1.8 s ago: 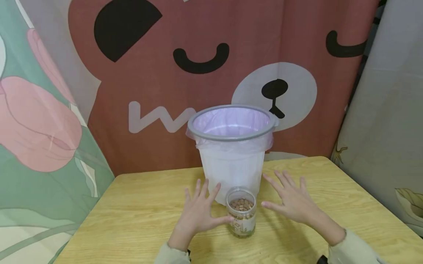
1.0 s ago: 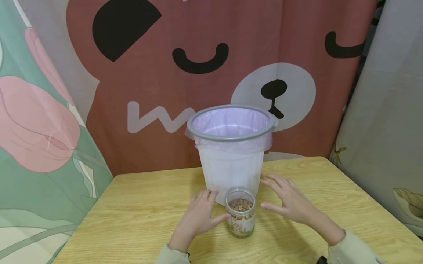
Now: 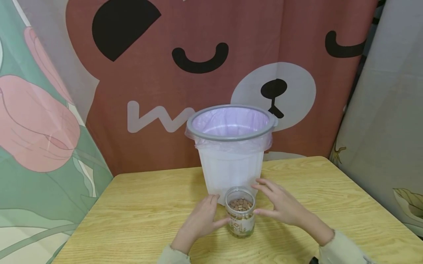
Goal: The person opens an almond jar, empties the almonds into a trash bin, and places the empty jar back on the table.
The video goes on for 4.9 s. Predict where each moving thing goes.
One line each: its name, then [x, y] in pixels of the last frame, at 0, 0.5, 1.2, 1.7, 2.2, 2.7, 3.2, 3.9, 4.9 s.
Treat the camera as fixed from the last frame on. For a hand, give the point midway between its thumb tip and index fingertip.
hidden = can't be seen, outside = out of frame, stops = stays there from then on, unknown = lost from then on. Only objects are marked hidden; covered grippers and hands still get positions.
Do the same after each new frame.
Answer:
left hand: [227, 207] [230, 207] [230, 212] [234, 213] [238, 212] [238, 211] [238, 212] [241, 211] [245, 210]
right hand: [255, 199] [252, 201] [246, 201] [241, 202] [239, 203] [238, 205] [237, 204] [239, 204] [244, 199]

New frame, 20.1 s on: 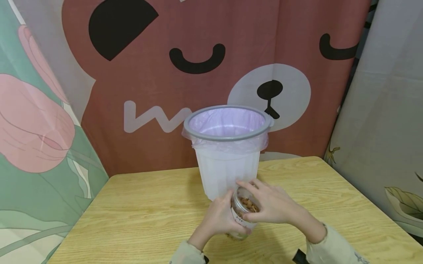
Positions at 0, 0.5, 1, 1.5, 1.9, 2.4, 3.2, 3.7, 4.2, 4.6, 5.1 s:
clear plastic jar lid: [249, 199] [249, 200] [249, 199] [249, 199] [249, 199] [249, 199] [251, 199] [253, 199] [257, 200] stops
right hand: [241, 199] [243, 200] [242, 192] [241, 197] [241, 199] [242, 199] [243, 200] [247, 202] [249, 201] [250, 201] [253, 201]

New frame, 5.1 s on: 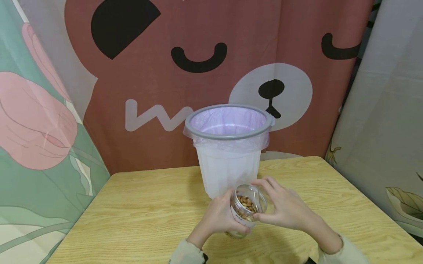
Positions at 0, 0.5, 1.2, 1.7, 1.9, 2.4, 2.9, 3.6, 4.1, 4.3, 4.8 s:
clear plastic jar lid: [260, 199] [261, 201] [267, 205] [270, 208] [272, 210] [274, 214] [274, 218] [272, 220] stops
right hand: [253, 200] [256, 202] [262, 205] [266, 208] [267, 210] [269, 214] [270, 215] [275, 223] [275, 224] [276, 224] [279, 228]

